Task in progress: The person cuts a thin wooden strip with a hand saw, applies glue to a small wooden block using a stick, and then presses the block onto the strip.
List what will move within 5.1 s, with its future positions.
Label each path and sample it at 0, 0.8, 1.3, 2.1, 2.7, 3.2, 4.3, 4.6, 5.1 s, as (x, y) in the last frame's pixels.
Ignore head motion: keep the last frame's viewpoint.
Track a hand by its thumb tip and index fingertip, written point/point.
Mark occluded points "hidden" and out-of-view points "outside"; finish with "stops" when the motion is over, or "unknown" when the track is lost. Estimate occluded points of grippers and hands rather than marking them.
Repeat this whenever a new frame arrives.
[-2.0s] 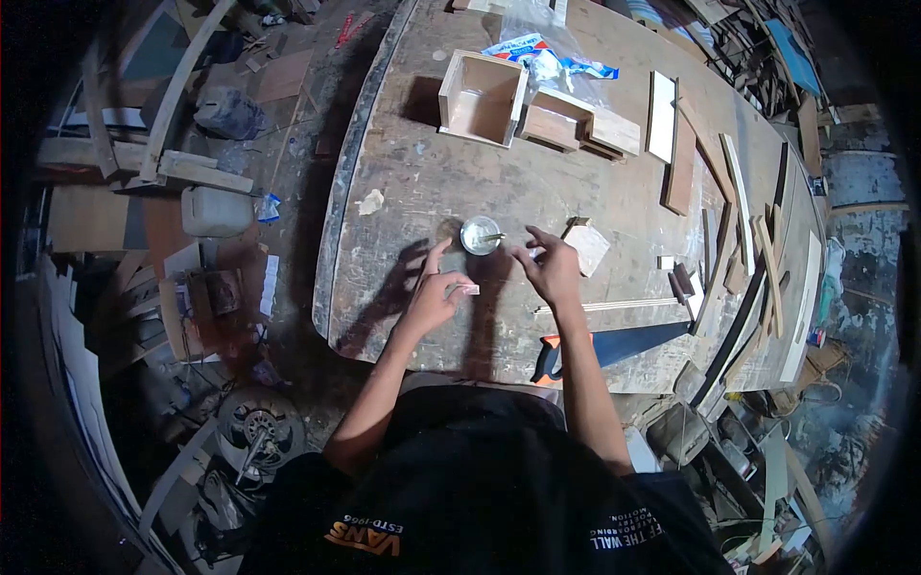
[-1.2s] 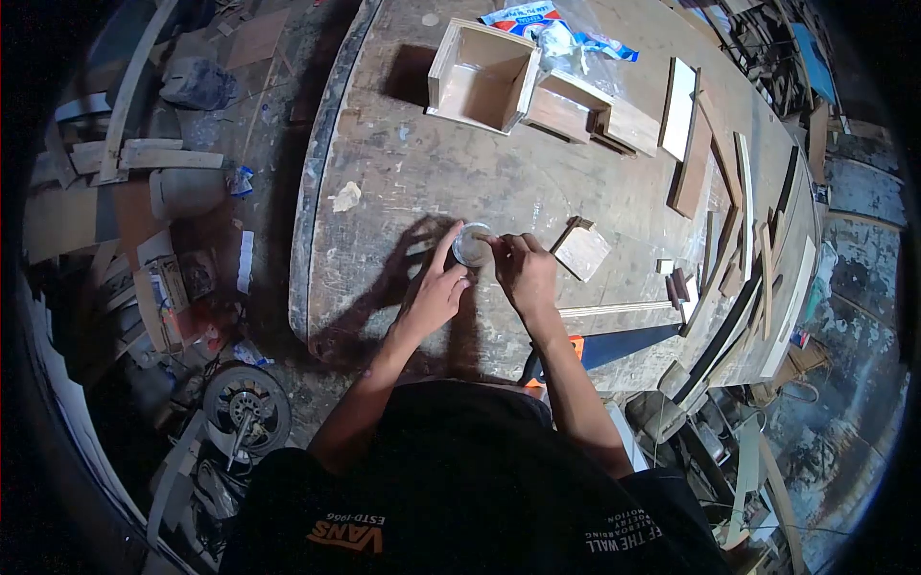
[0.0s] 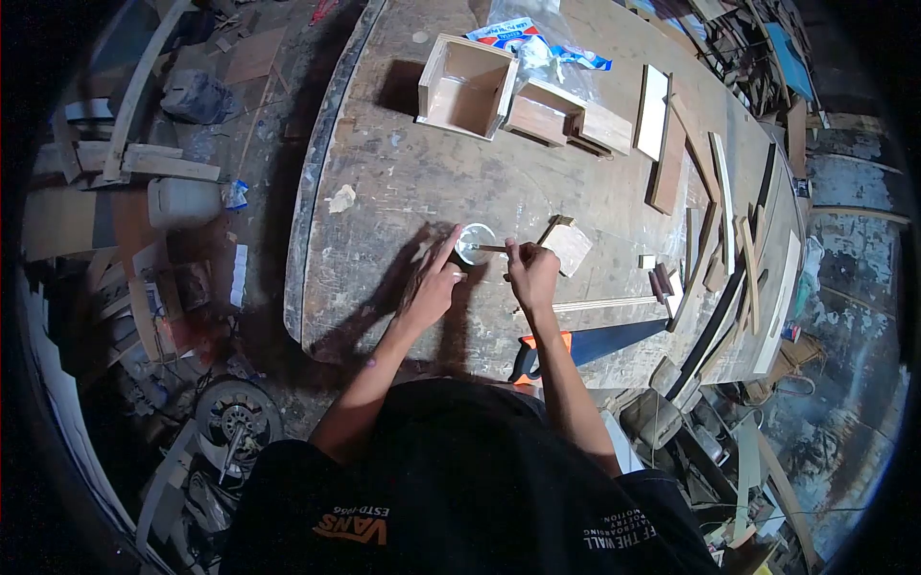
small wooden block: (460, 276) (463, 293) (461, 297) (456, 304) (568, 398) (596, 416) (616, 429) (610, 427) (602, 424)
flat wooden glue stick: (491, 249) (489, 261) (505, 263) (533, 273) (611, 374) (632, 409) (652, 400) (641, 406) (649, 400)
left hand: (457, 277)/(455, 274) (463, 297)/(463, 294) (457, 304)/(460, 297) (451, 307)/(457, 302) (556, 395)/(568, 388) (585, 416)/(594, 410) (609, 426)/(620, 417) (603, 421)/(612, 417) (595, 420)/(605, 413)
right hand: (510, 239)/(512, 261) (501, 261)/(513, 273) (525, 259)/(524, 276) (571, 294)/(561, 289) (658, 372)/(640, 370) (680, 401)/(667, 399) (699, 391)/(683, 392) (691, 393)/(676, 393) (699, 393)/(683, 390)

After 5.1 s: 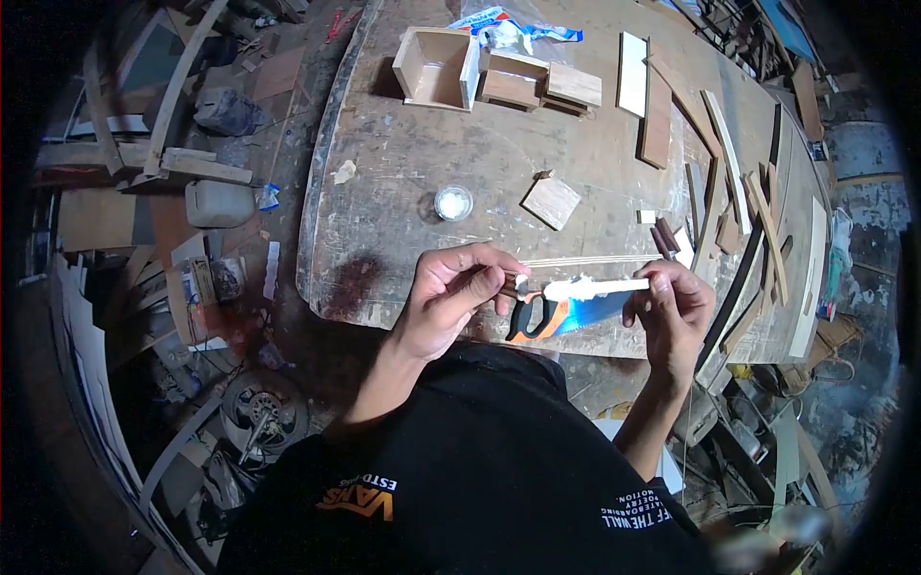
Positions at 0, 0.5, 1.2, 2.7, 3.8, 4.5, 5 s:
small wooden block: (514, 285) (509, 280) (508, 278) (397, 244) (569, 261) (533, 206) (530, 203)
flat wooden glue stick: (597, 287) (599, 268) (578, 287) (468, 197) (469, 208) stops
left hand: (499, 274)/(519, 276) (488, 267)/(514, 263) (486, 272)/(488, 282) (380, 247)/(385, 243) (561, 257)/(565, 266) (506, 235)/(498, 234) (511, 237)/(500, 235)
right hand: (657, 271)/(638, 273) (660, 263)/(639, 261) (643, 273)/(624, 273) (479, 195)/(482, 197) (571, 266)/(578, 252) (536, 211)/(539, 200) (533, 209)/(536, 197)

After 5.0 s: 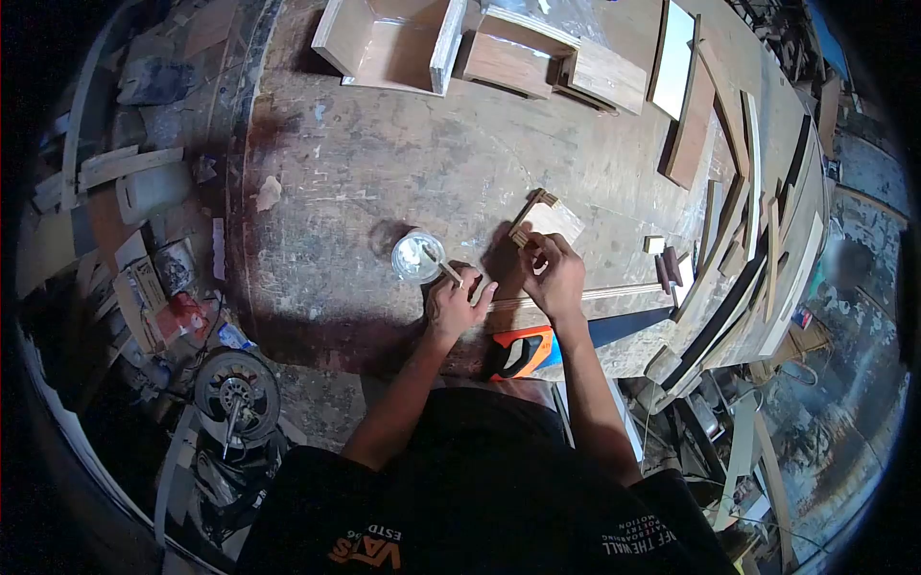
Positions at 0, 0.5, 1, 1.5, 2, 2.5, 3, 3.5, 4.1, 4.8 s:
left hand: (493, 283)/(479, 280) (496, 287)/(478, 281) (496, 289)/(479, 278) (495, 290)/(479, 278) (495, 290)/(478, 277) (495, 290)/(478, 277) (495, 291)/(478, 277) (496, 288)/(479, 279) (516, 279)/(496, 256) (529, 246)/(516, 238)
right hand: (525, 256)/(531, 238) (521, 254)/(527, 235) (519, 253)/(530, 233) (517, 248)/(526, 231) (514, 246)/(525, 231) (515, 246)/(525, 231) (509, 251)/(524, 227) (548, 315)/(560, 310) (595, 349)/(596, 347) (602, 357)/(600, 356)

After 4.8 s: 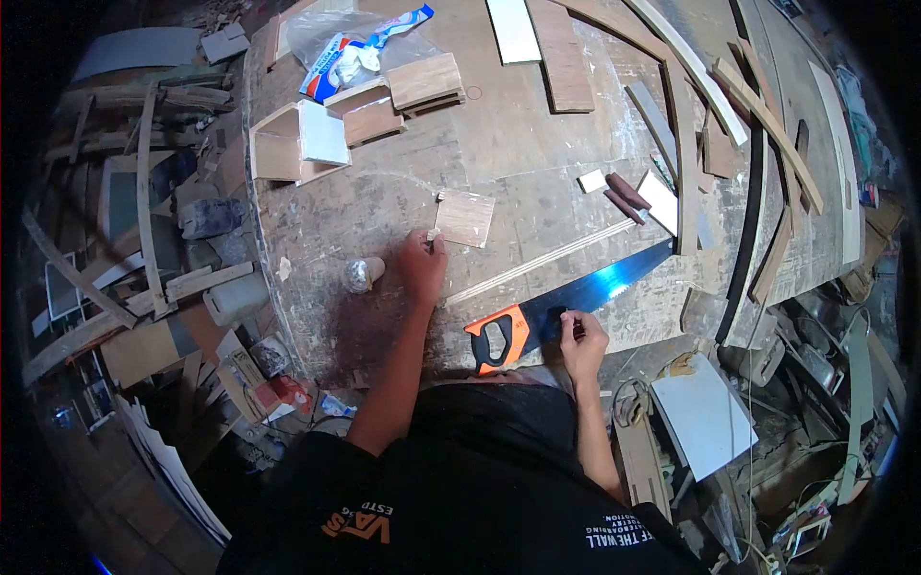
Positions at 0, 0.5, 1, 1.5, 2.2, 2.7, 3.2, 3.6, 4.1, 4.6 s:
left hand: (438, 236)/(429, 235) (435, 237)/(429, 238) (437, 234)/(430, 236) (436, 234)/(431, 237) (437, 234)/(429, 236) (448, 253)/(426, 242) (409, 332)/(413, 337) (402, 351)/(407, 352) (362, 365)/(366, 366) (363, 355)/(366, 354)
right hand: (568, 316)/(570, 316) (571, 316)/(572, 317) (572, 321)/(572, 320) (570, 321)/(571, 322) (572, 320)/(571, 322) (572, 318)/(573, 319) (559, 310)/(557, 317) (512, 302)/(509, 283) (492, 291)/(490, 283) (499, 282)/(498, 273)

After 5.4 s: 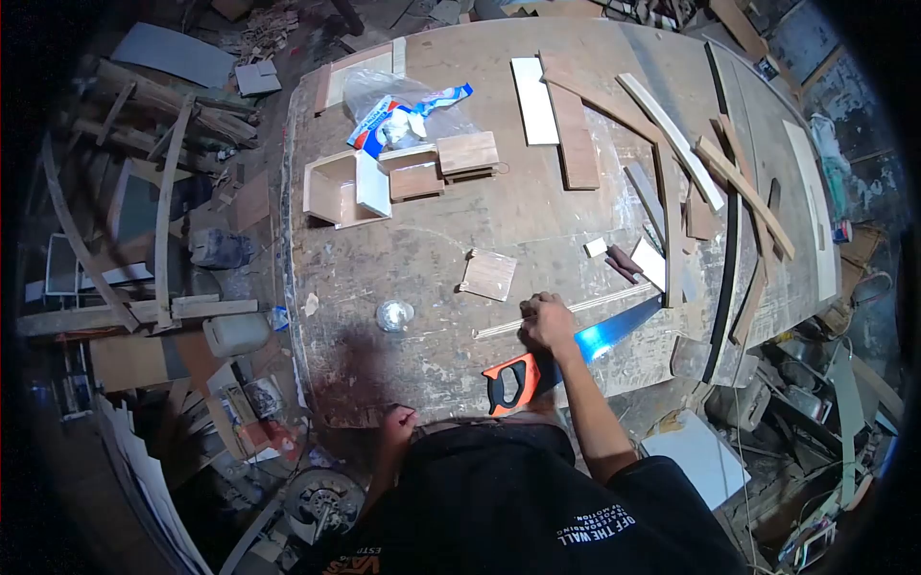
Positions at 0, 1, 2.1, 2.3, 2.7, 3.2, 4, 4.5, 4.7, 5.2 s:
long thin wooden strip: (570, 308) (568, 312) (424, 407) (409, 388) (419, 365) (419, 355) (419, 355) (433, 369) (427, 380) (414, 409)
orange-handled hand saw: (584, 344) (584, 344) (584, 344) (584, 344) (584, 344) (584, 344) (584, 344) (579, 354) (580, 349) (611, 364)
left hand: (417, 415)/(413, 413) (431, 399)/(431, 394) (372, 388)/(374, 395) (356, 379)/(358, 385) (370, 373)/(376, 376) (348, 383)/(354, 387) (382, 346)/(370, 324) (377, 382)/(378, 375) (368, 394)/(369, 389) (347, 410)/(349, 403)
right hand: (527, 323)/(529, 308) (532, 327)/(531, 314) (391, 404)/(399, 393) (401, 398)/(404, 389) (426, 369)/(423, 358) (415, 356)/(421, 334) (394, 329)/(404, 313) (476, 397)/(493, 388) (476, 400)/(499, 388) (525, 434)/(540, 430)

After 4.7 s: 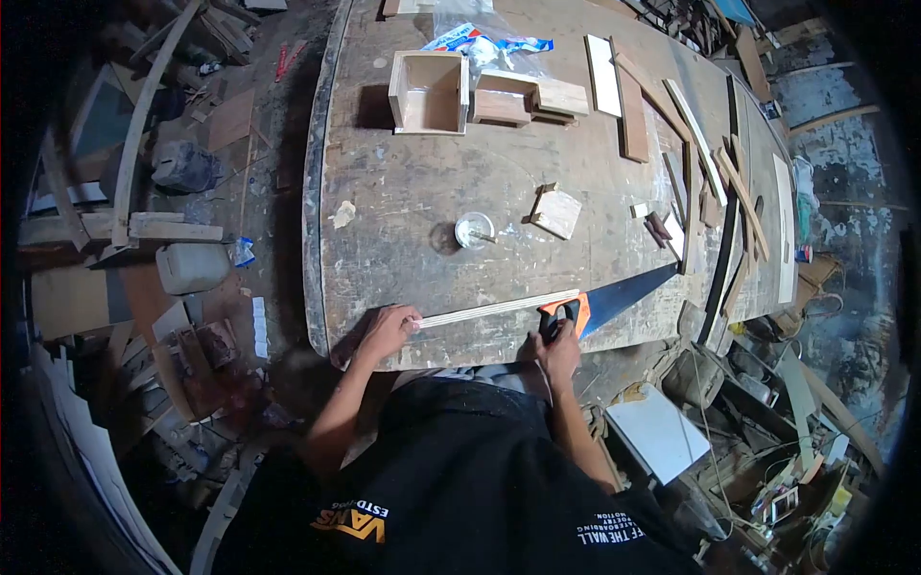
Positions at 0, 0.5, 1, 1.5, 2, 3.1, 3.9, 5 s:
long thin wooden strip: (495, 309) (485, 341) (470, 386) (446, 401) (438, 455) (448, 523) (275, 447) (334, 309)
orange-handled hand saw: (606, 300) (636, 315) (603, 451) (500, 492) (417, 493) (422, 512) (370, 489) (348, 459)
left hand: (416, 326)/(416, 320) (389, 345)/(390, 337) (347, 378)/(350, 369) (324, 371)/(330, 365) (334, 423)/(340, 416) (342, 470)/(352, 469) (271, 316)/(280, 326) (354, 361)/(360, 351)
right hand: (536, 335)/(561, 323) (596, 366)/(607, 363) (538, 500)/(541, 501) (434, 514)/(433, 517) (378, 499)/(377, 503) (395, 561)/(412, 546) (258, 524)/(282, 524) (304, 471)/(304, 475)

